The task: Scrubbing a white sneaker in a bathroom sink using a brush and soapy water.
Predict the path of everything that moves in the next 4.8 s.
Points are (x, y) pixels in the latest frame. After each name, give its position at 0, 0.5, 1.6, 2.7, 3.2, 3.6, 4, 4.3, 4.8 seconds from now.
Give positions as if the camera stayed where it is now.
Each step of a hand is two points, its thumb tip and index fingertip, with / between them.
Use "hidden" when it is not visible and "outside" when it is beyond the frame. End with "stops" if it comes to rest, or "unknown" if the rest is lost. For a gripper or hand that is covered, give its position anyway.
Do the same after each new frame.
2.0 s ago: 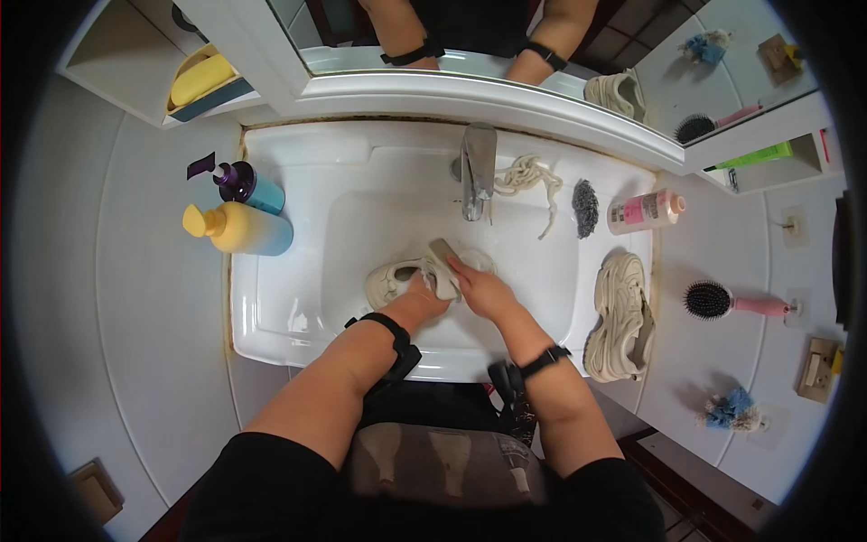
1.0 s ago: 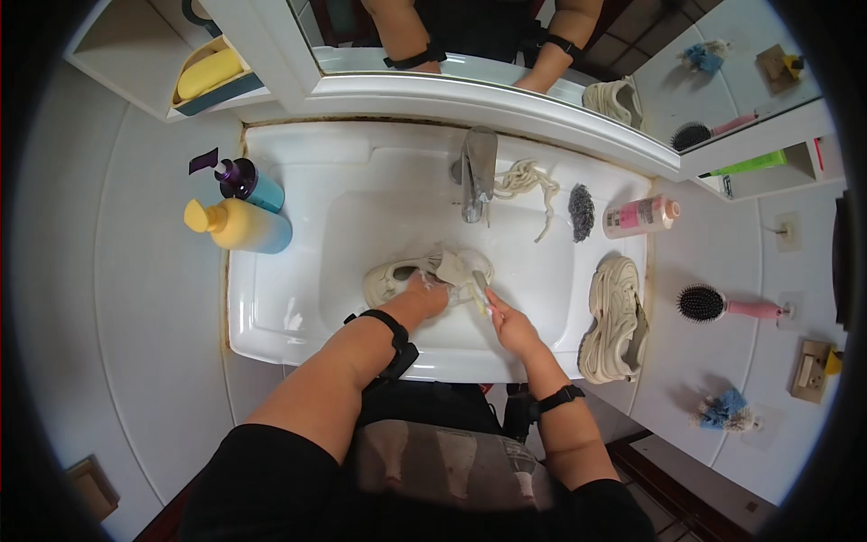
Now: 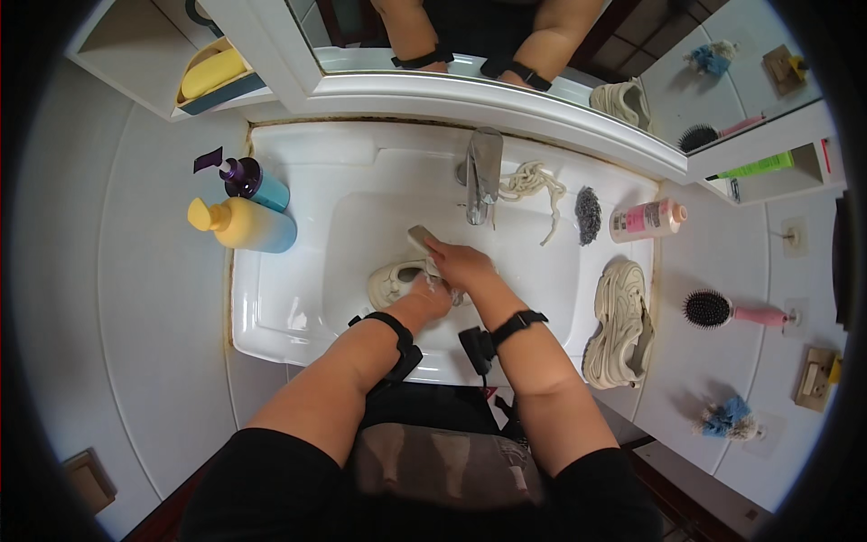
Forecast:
beige shoe scrubbing brush: (427, 241) (478, 278) (424, 244) (460, 285) (423, 249) (465, 257) (451, 272) (448, 257) (478, 281)
right hand: (433, 254)/(428, 238) (484, 301)/(481, 282) (439, 261)/(431, 246) (477, 310)/(471, 288) (440, 269)/(434, 254) (471, 275)/(467, 259) (466, 295)/(456, 276) (458, 276)/(453, 259) (486, 300)/(480, 282)

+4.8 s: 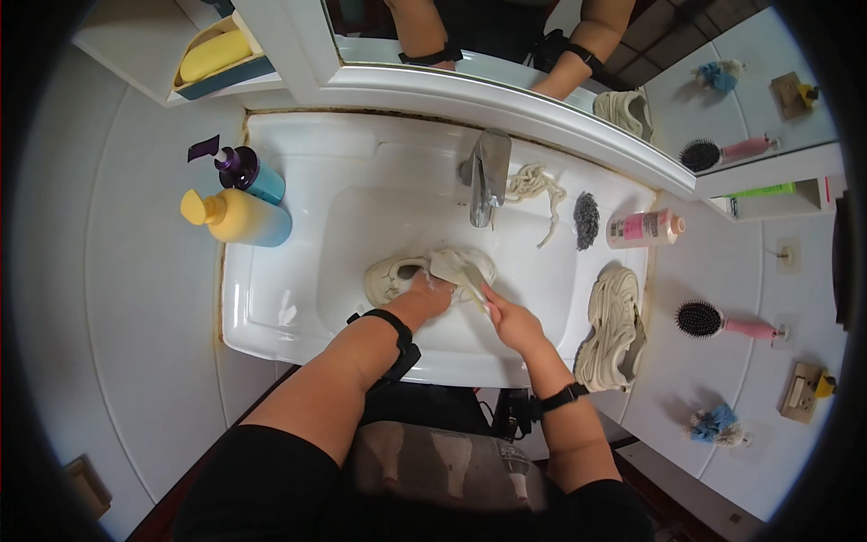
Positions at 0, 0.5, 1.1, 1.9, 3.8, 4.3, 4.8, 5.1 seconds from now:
beige shoe scrubbing brush: (478, 282) (426, 239) (465, 243) (517, 289) (491, 234) (484, 280) (497, 236) (508, 277)
right hand: (485, 302)/(480, 282) (439, 257)/(433, 241) (469, 259)/(468, 244) (517, 311)/(517, 291) (485, 253)/(491, 235) (482, 306)/(487, 283) (492, 255)/(500, 236) (498, 310)/(520, 281)

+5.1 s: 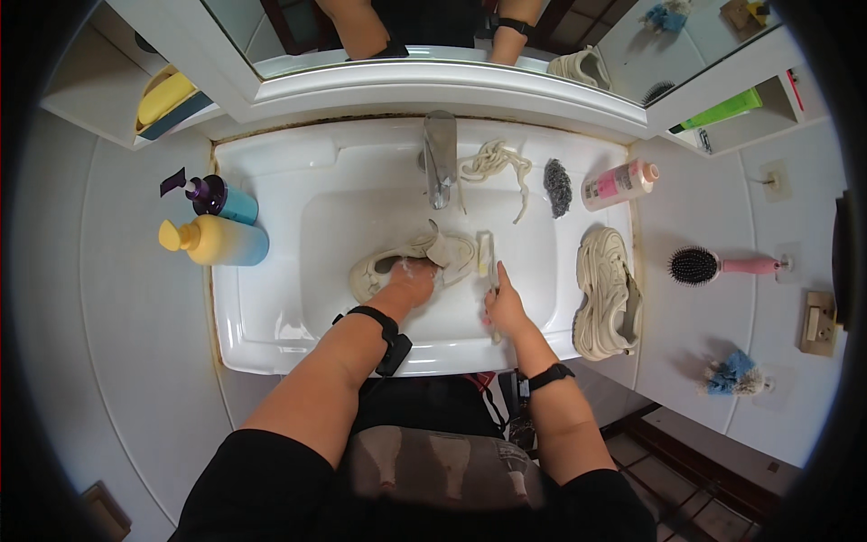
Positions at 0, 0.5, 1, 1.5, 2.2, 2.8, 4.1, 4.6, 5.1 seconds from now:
off-white chunky sneaker: (413, 259) (412, 259) (414, 260) (418, 260) (417, 260) (415, 258) (414, 255) (430, 268) (421, 283)
beige shoe scrubbing brush: (490, 259) (470, 265) (470, 267) (463, 229) (487, 242) (468, 277) (470, 271) (511, 287) (426, 270)
left hand: (425, 279)/(431, 265) (424, 282)/(432, 264) (425, 281)/(433, 265) (429, 280)/(438, 265) (430, 276)/(437, 267) (426, 280)/(432, 259) (432, 287)/(435, 261) (455, 287)/(447, 263) (450, 327)/(455, 318)
right hand: (486, 294)/(504, 262) (474, 307)/(469, 283) (478, 308)/(477, 282) (467, 251)/(467, 231) (489, 269)/(494, 246) (466, 308)/(471, 287) (476, 302)/(473, 280) (522, 320)/(521, 295) (448, 287)/(437, 271)

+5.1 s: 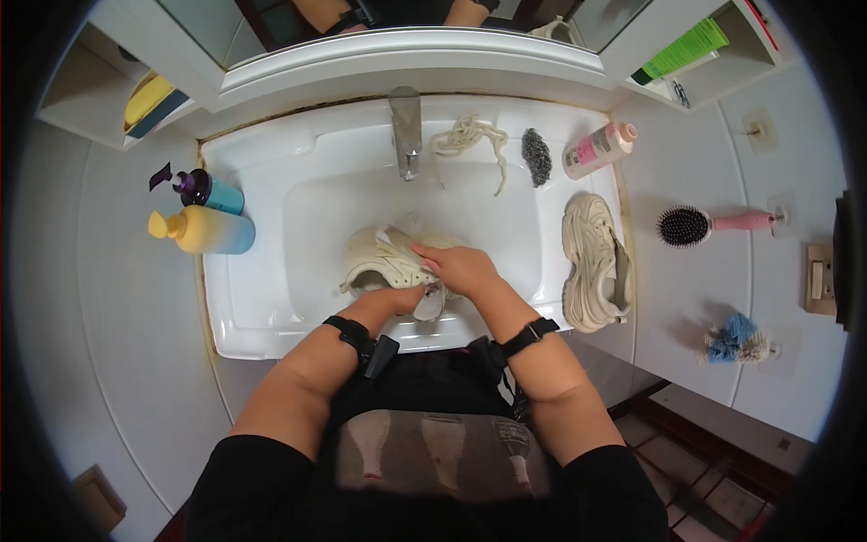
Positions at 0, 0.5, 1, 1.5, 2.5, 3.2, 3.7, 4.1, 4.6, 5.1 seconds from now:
beige shoe scrubbing brush: (405, 247) (480, 278) (426, 272) (381, 268) (455, 295) (466, 300) (411, 275) (437, 285) (456, 285) (388, 258)
left hand: (437, 305)/(443, 296) (420, 298)/(419, 287) (423, 300)/(419, 292) unknown
right hand: (428, 262)/(416, 247) (500, 298)/(489, 280) (455, 292)/(441, 276) (410, 288)/(396, 273) (479, 315)/(461, 300) (493, 318)/(475, 304) (439, 299)/(423, 282) (461, 303)/(447, 289) (481, 305)/(466, 291) (417, 278)/(404, 263)

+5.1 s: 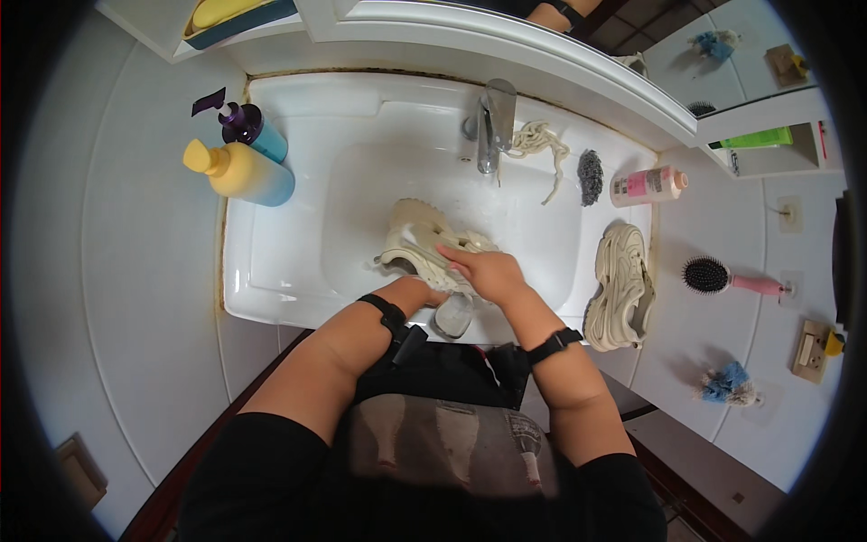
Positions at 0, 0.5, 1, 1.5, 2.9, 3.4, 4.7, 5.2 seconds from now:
beige shoe scrubbing brush: (431, 243) (473, 263) (510, 283) (429, 243) (428, 250) (428, 249) (483, 272) (469, 255)
left hand: (455, 294)/(449, 286) (443, 298)/(436, 289) (442, 297)/(440, 286) (454, 290)/(455, 278) (445, 278)/(448, 264) stops
right hand: (457, 269)/(446, 251) (489, 291)/(482, 269) (521, 312)/(515, 290) (454, 271)/(444, 251) (449, 276)/(439, 257) (454, 274)/(444, 257) (499, 296)/(493, 276) (487, 280)/(480, 259)

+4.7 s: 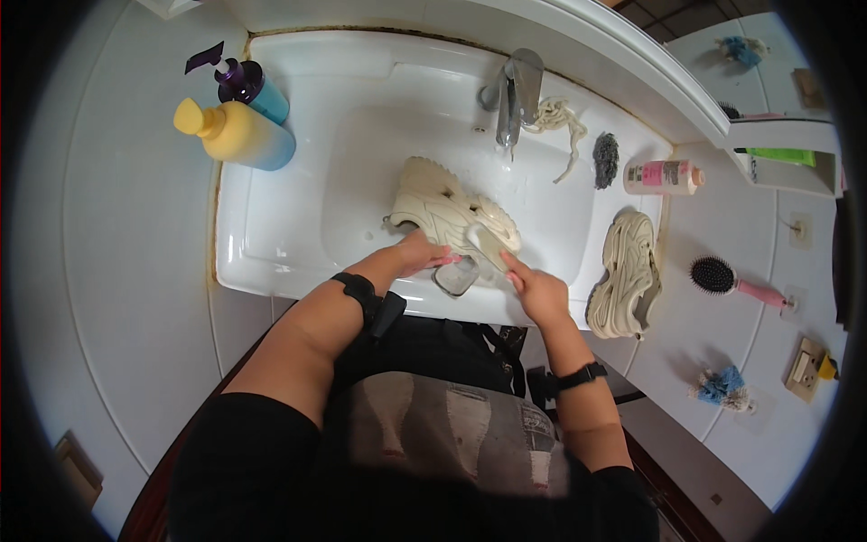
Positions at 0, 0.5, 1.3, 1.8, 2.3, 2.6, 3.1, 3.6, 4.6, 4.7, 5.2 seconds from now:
beige shoe scrubbing brush: (492, 248) (479, 229) (487, 240) (427, 194) (472, 237) (436, 198) (456, 206) (509, 249) (465, 201) (467, 201) (502, 234)
left hand: (449, 249)/(455, 235) (448, 249)/(454, 236) (446, 250)/(452, 236) (445, 248)/(451, 234) (444, 250)/(450, 237) (446, 250)/(451, 238) (444, 252)/(450, 240) (442, 250)/(447, 241) (440, 232)/(454, 186) (441, 229)/(453, 183) (412, 213)/(430, 157)
right hand: (506, 274)/(501, 252) (496, 257)/(490, 234) (503, 267)/(497, 244) (449, 220)/(444, 199) (491, 261)/(485, 238) (462, 224)/(454, 201) (476, 236)/(470, 213) (525, 276)/(521, 253) (501, 236)/(486, 214) (497, 228)/(482, 206) (520, 246)/(523, 248)

